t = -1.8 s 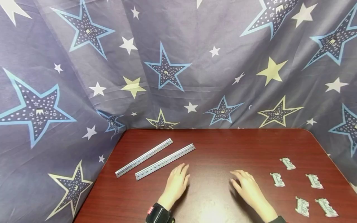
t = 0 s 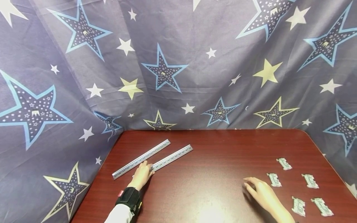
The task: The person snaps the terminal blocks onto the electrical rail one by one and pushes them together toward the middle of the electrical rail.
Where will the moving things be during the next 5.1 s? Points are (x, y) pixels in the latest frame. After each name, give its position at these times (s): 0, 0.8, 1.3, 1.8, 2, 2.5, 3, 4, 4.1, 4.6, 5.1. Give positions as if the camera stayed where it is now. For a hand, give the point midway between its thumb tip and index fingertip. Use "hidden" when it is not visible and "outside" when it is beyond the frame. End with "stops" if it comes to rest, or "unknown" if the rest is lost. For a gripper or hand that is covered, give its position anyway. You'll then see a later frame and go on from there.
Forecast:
silver slotted metal rail: (163, 163) (167, 163) (176, 165) (186, 167) (190, 169) (199, 171) (202, 172) (203, 172) (202, 172) (201, 172) (206, 172)
left hand: (147, 169) (150, 171) (157, 171) (165, 172) (169, 173) (177, 173) (180, 174) (172, 173) (171, 173) (170, 174) (175, 172)
right hand: (236, 181) (234, 177) (233, 178) (232, 178) (231, 179) (231, 179) (230, 177) (221, 169) (220, 169) (219, 171) (223, 171)

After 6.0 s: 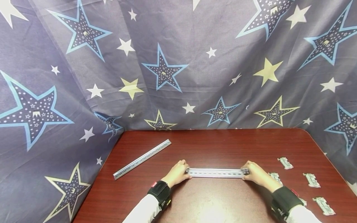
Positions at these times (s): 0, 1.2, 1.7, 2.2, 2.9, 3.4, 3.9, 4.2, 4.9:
right hand: (234, 173) (238, 171) (248, 169) (259, 172) (266, 173) (268, 173) (266, 175) (266, 173) (264, 175)

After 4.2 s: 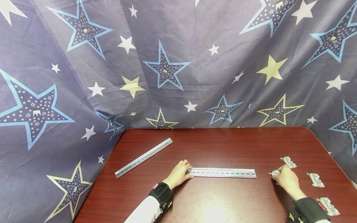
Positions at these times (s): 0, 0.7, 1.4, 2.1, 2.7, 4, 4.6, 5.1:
gray terminal block: (276, 177) (274, 178) (270, 176) (254, 170) (236, 168) (208, 171) (204, 173) (203, 173)
right hand: (269, 172) (266, 174) (264, 173) (248, 167) (231, 165) (203, 168) (199, 170) (197, 170)

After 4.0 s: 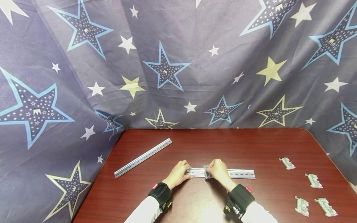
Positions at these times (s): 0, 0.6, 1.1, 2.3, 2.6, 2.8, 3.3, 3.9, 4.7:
gray terminal block: (207, 172) (203, 173) stops
right hand: (202, 169) (198, 170) (197, 170) (196, 168) (195, 167) (195, 166) (194, 167) (196, 162) (214, 156)

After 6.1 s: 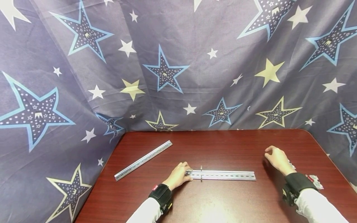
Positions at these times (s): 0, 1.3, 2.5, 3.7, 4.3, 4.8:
gray terminal block: (289, 165) (286, 163) (285, 163) (278, 161) (268, 158) (260, 157)
right hand: (259, 152) (276, 159) (277, 161) (270, 158) (261, 155) (253, 154)

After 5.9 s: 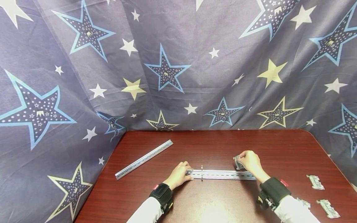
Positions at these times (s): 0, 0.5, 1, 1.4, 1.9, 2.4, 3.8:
gray terminal block: (238, 163) (228, 166) (221, 169) (216, 172) (214, 175) (212, 175) (211, 173)
right hand: (231, 159) (222, 162) (215, 165) (211, 168) (209, 171) (207, 171) (205, 168)

